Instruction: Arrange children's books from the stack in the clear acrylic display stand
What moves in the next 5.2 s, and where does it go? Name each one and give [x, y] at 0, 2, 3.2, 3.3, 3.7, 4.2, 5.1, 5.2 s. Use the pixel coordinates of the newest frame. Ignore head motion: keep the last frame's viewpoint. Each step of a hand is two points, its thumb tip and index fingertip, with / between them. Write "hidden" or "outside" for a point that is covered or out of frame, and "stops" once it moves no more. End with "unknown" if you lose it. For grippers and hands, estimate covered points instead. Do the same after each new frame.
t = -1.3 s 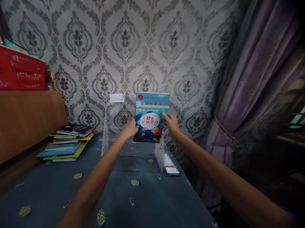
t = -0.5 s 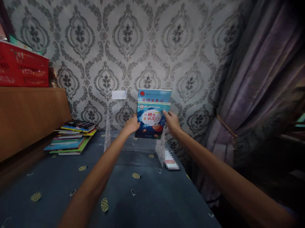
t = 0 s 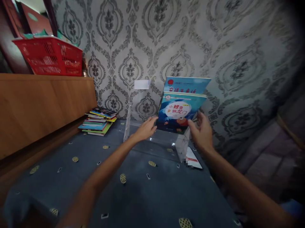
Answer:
black glossy book with colorful pictures: [102, 111] [105, 111] [101, 111] [100, 112] [97, 118] [96, 133] [95, 150] [96, 152]
left hand: [156, 127]/[159, 117] [104, 114]/[101, 114] [97, 118]/[100, 114] [96, 119]/[100, 116] [96, 127]/[99, 123] [96, 144]/[100, 138] [97, 140]/[92, 137] [97, 142]/[92, 140]
right hand: [189, 120]/[194, 112] [116, 173]/[112, 174] [116, 172]/[112, 172] [117, 172]/[112, 171] [117, 171]/[111, 171] [116, 172]/[111, 171] [143, 178]/[137, 177] [142, 178]/[137, 178]

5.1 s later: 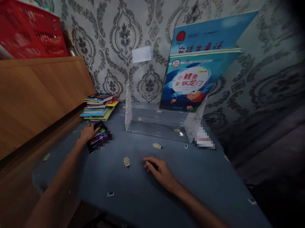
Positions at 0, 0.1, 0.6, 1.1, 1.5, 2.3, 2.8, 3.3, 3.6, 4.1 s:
black glossy book with colorful pictures: [99, 137] [99, 139] [111, 147] [132, 154] [147, 167] [161, 176] stops
left hand: [99, 127]/[94, 125] [99, 129]/[95, 127] [106, 138]/[100, 137] [120, 145]/[115, 144] [134, 149]/[135, 144] [158, 151]/[161, 147] [154, 149]/[156, 146] [152, 149]/[155, 146] [149, 147]/[154, 145] [148, 148]/[154, 145]
right hand: [146, 161]/[140, 161] [145, 162]/[140, 161] [146, 163]/[140, 161] [146, 170]/[139, 165] [153, 163]/[147, 160] [172, 158]/[165, 153] [177, 156]/[171, 152] [179, 155]/[171, 151] [177, 156]/[170, 153] [179, 154]/[172, 151]

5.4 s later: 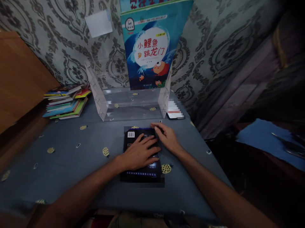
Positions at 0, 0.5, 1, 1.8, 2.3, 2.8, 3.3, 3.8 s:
black glossy book with colorful pictures: [142, 153] [141, 154] [140, 151] [140, 141] stops
left hand: [159, 160]/[160, 150] [158, 160]/[160, 150] [156, 154]/[159, 147] [153, 142]/[156, 136] [132, 126]/[135, 124] [131, 127]/[135, 124] [131, 126]/[135, 124] [140, 128]/[145, 125]
right hand: [155, 127]/[149, 124] [155, 128]/[149, 125] [155, 128]/[149, 125] [155, 127]/[149, 125] [148, 126]/[142, 123] [150, 126]/[145, 122] [154, 130]/[147, 128] [156, 131]/[148, 130]

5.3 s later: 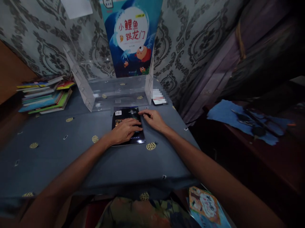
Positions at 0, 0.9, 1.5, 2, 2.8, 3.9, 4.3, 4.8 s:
left hand: [134, 130]/[143, 131] [141, 141]/[147, 145] [143, 143]/[145, 145] [146, 145]/[145, 144] [146, 144]/[145, 145] [148, 142]/[145, 140] [148, 141]/[146, 137] [117, 112]/[120, 112]
right hand: [144, 115]/[137, 115] [144, 116]/[137, 115] [144, 116]/[137, 115] [144, 116]/[137, 115] [143, 116]/[137, 115] [144, 116]/[137, 116] [143, 117]/[137, 117] [136, 113]/[131, 111]

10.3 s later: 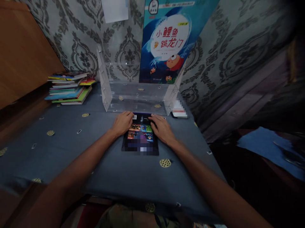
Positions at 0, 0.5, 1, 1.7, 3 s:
black glossy book with colorful pictures: [141, 132] [140, 140] [138, 146] [138, 147] [148, 116]
left hand: [132, 118]/[134, 117] [135, 119]/[134, 121] [137, 123]/[136, 124] [136, 123]/[136, 124] [135, 124]/[138, 121]
right hand: [151, 122]/[147, 119] [152, 129]/[147, 124] [152, 153]/[148, 141] [150, 176]/[147, 157] [174, 106]/[167, 105]

